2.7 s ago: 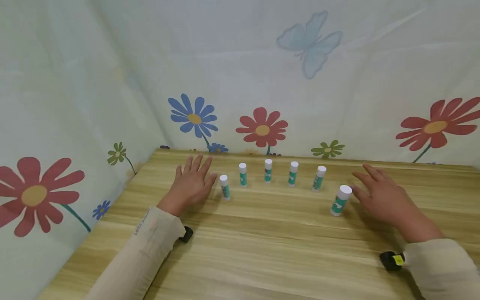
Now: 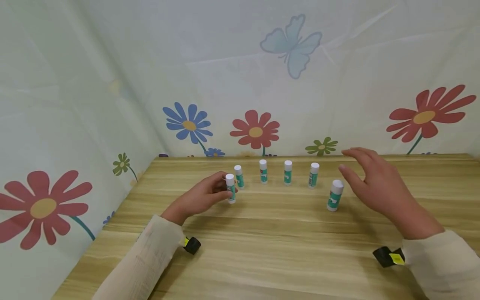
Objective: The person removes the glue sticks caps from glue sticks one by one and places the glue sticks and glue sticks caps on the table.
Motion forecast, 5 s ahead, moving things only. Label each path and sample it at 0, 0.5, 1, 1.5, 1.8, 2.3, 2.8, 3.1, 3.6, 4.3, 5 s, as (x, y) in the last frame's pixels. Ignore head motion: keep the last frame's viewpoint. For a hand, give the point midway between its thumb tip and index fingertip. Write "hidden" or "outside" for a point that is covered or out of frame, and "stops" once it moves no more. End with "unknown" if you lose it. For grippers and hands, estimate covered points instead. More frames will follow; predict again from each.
green and white glue stick: (231, 192) (246, 198) (266, 214) (273, 225) (274, 226) (274, 225) (274, 224) (274, 223) (274, 227) (271, 224) (273, 228)
white glue stick cap: (229, 178) (246, 185) (267, 201) (275, 208) (274, 210) (275, 209) (274, 207) (274, 208) (275, 211) (271, 208) (274, 213)
left hand: (238, 185) (253, 194) (273, 209) (281, 217) (281, 217) (282, 219) (281, 218) (280, 218) (281, 222) (277, 219) (280, 226)
right hand: (341, 160) (315, 169) (288, 191) (275, 206) (275, 209) (275, 208) (275, 203) (276, 205) (275, 210) (274, 206) (274, 213)

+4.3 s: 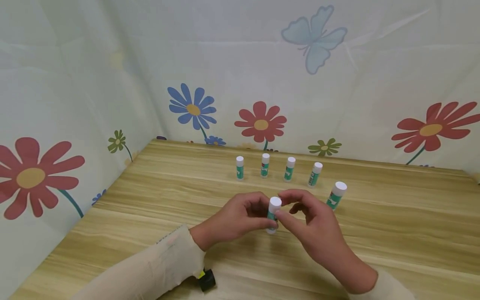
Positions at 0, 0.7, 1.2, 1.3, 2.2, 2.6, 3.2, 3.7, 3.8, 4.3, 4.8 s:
white glue stick cap: (275, 203) (277, 209) (276, 207) (275, 209) (282, 205) (285, 203) (283, 225) stops
left hand: (280, 216) (282, 222) (281, 220) (281, 220) (283, 221) (275, 211) (274, 215) (275, 216) (275, 215) (264, 190) (240, 160)
right hand: (279, 202) (278, 209) (278, 207) (277, 209) (281, 202) (285, 200) (283, 224) stops

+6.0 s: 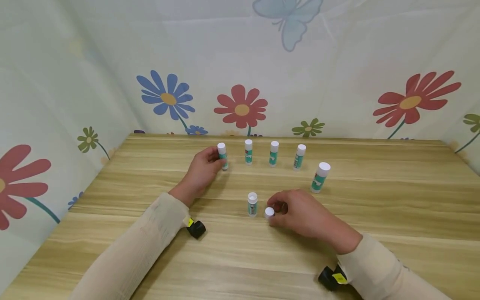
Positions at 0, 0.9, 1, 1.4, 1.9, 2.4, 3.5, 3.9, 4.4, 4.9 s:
green and white glue stick: (223, 159) (233, 151) (237, 155) (255, 171) (270, 192) (274, 198) (275, 204) stops
white glue stick cap: (221, 148) (231, 137) (236, 140) (255, 156) (272, 178) (277, 184) stops
left hand: (229, 154) (241, 147) (245, 151) (263, 169) (278, 189) (282, 195) (283, 200) (283, 201) (283, 200) (282, 197)
right hand: (272, 211) (276, 186) (275, 185) (276, 180) (275, 182) (277, 185) (278, 189) (277, 188) (278, 190) (278, 182)

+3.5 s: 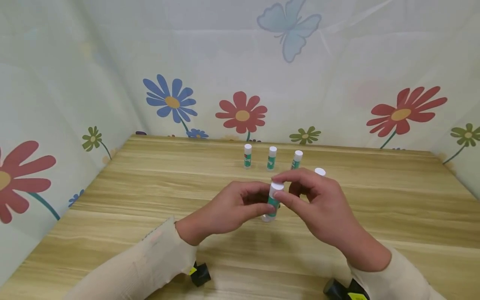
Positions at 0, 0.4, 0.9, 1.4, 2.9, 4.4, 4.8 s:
green and white glue stick: (273, 204) (272, 205) (273, 205) (272, 204) (240, 189) (238, 206) (238, 206)
white glue stick cap: (277, 188) (276, 188) (278, 188) (278, 185) (280, 202) (278, 215) (277, 215)
left hand: (281, 200) (280, 201) (281, 200) (280, 197) (247, 188) (244, 190) (244, 170)
right hand: (277, 188) (275, 187) (277, 189) (276, 182) (280, 202) (279, 215) (279, 215)

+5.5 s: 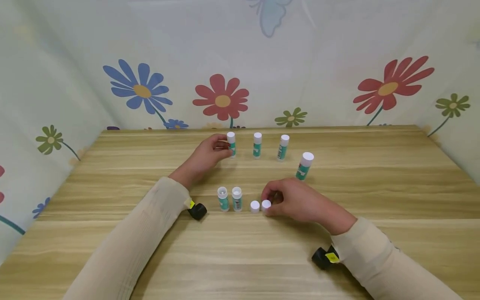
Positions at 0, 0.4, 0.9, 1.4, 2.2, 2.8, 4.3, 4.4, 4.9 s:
green and white glue stick: (233, 148) (232, 147) (232, 149) (229, 148) (229, 149) (243, 176) (247, 183) (247, 184) (249, 187)
white glue stick cap: (231, 137) (231, 137) (230, 137) (228, 135) (227, 133) (243, 161) (248, 166) stops
left hand: (236, 144) (237, 144) (238, 146) (236, 144) (237, 146) (252, 171) (256, 180) stops
right hand: (266, 206) (266, 206) (267, 206) (267, 197) (264, 169) (247, 162) (251, 166) stops

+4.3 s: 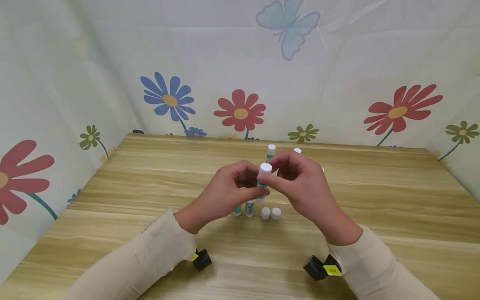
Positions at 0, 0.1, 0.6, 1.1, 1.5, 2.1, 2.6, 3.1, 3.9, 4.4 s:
green and white glue stick: (263, 186) (263, 187) (264, 190) (263, 187) (264, 190) (264, 187) (263, 191) (263, 186) (263, 187) (246, 168)
left hand: (270, 184) (271, 185) (271, 185) (270, 184) (271, 186) (271, 184) (271, 187) (270, 182) (269, 183) (253, 166)

